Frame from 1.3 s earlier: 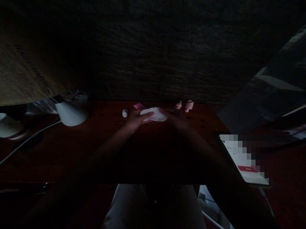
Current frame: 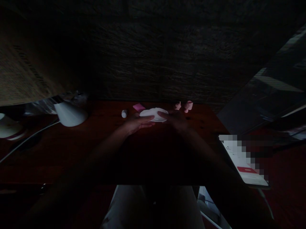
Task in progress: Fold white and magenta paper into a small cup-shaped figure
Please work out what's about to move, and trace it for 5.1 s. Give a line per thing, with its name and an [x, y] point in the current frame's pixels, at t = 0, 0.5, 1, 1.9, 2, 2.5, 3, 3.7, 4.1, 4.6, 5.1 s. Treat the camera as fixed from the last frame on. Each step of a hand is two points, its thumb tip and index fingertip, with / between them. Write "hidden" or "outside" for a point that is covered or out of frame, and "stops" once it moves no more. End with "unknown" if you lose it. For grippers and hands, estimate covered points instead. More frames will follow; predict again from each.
left hand: [155, 118]/[154, 114] [155, 120]/[153, 117] [155, 116]/[153, 115] [149, 110]/[148, 110] [149, 110]/[148, 109] [146, 108]/[145, 108] [145, 107]/[143, 106] [147, 110]/[145, 107] [145, 108]/[142, 105] [146, 109]/[144, 106] [148, 111]/[147, 109]
right hand: [156, 113]/[157, 116] [156, 115]/[157, 117] [155, 120]/[155, 119] [156, 119]/[160, 123] [156, 118]/[160, 122] [157, 116]/[160, 120] [161, 108]/[160, 110] [163, 106]/[163, 109] [163, 107]/[162, 104] [161, 111]/[162, 109] [162, 110]/[163, 109]

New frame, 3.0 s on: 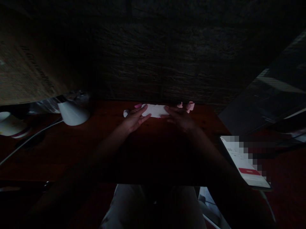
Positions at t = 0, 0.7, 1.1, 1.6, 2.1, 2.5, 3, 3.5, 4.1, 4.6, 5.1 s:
white folded paper: [155, 111] [158, 109] [157, 111] [157, 109] [158, 110] [157, 116] [157, 119] [156, 119] [157, 121] [162, 128] [163, 127]
left hand: [147, 106]/[145, 106] [149, 109]/[147, 106] [147, 107]/[144, 105] [148, 109]/[146, 106] [150, 111]/[149, 108] [151, 118]/[151, 113] [152, 122]/[152, 119] [152, 121]/[151, 118] [154, 127]/[159, 123] [166, 137]/[161, 120] [172, 142]/[165, 123]
right hand: [163, 108]/[162, 110] [165, 105]/[164, 109] [165, 106]/[164, 104] [163, 110]/[164, 109] [164, 110]/[165, 109] [160, 117]/[165, 120] [161, 120]/[163, 122] [160, 120]/[164, 124] [164, 126]/[161, 121] [166, 123]/[165, 123] [168, 110]/[166, 117]

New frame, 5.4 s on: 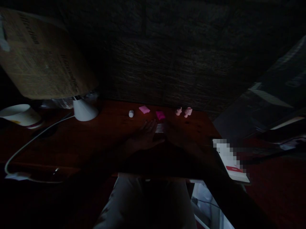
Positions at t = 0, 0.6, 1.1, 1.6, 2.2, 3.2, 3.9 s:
left hand: [165, 140]/[158, 124] [158, 130]/[157, 127] [161, 143]/[163, 133] [170, 150]/[162, 132] [169, 151]/[159, 129] [173, 152]/[162, 130] [176, 151]/[168, 129]
right hand: [163, 128]/[160, 122] [167, 129]/[162, 125] [168, 140]/[164, 134] [165, 139]/[163, 130] [160, 137]/[158, 129] [165, 140]/[161, 135] [167, 137]/[163, 130]

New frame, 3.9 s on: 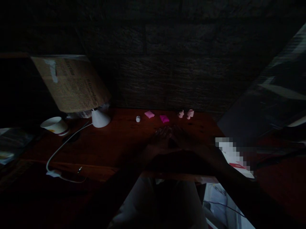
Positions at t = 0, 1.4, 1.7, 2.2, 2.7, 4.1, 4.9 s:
left hand: [180, 149]/[172, 130] [174, 146]/[163, 128] [169, 144]/[160, 128] [170, 146]/[164, 129] [170, 144]/[164, 129] [170, 147]/[165, 132] [171, 147]/[164, 131]
right hand: [171, 138]/[168, 132] [172, 138]/[169, 133] [165, 133]/[163, 127] [162, 135]/[162, 128] [165, 136]/[166, 127] [165, 140]/[164, 131] [165, 140]/[164, 132]

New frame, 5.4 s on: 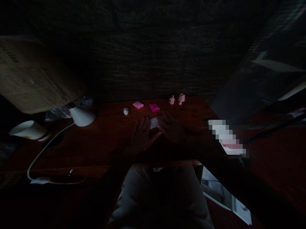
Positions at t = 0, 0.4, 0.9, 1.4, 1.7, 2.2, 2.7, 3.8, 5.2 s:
left hand: [160, 133]/[151, 120] [158, 131]/[148, 119] [159, 132]/[150, 120] [165, 134]/[158, 119] [165, 133]/[157, 120] [161, 127]/[151, 119] [161, 129]/[152, 119] [160, 133]/[155, 121] [166, 142]/[163, 126]
right hand: [158, 127]/[156, 120] [159, 124]/[159, 119] [162, 124]/[165, 116] [159, 128]/[156, 120] [156, 130]/[157, 118] [158, 129]/[158, 118] [159, 129]/[158, 120] [161, 134]/[159, 127] [162, 131]/[161, 128]

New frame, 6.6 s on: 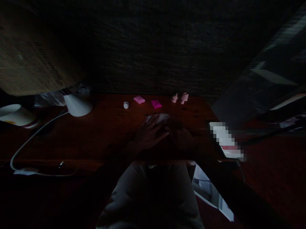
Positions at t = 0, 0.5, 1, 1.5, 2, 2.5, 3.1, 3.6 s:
left hand: [167, 134]/[166, 122] [172, 137]/[170, 124] [173, 137]/[171, 124] [172, 129]/[165, 117] [164, 121]/[160, 113] [154, 116]/[151, 113] stops
right hand: [167, 128]/[163, 124] [167, 127]/[162, 123] [169, 125]/[164, 120] [170, 124]/[165, 117] [166, 108]/[164, 110] [161, 113]/[161, 114] [160, 111]/[161, 115] [160, 109]/[163, 114]

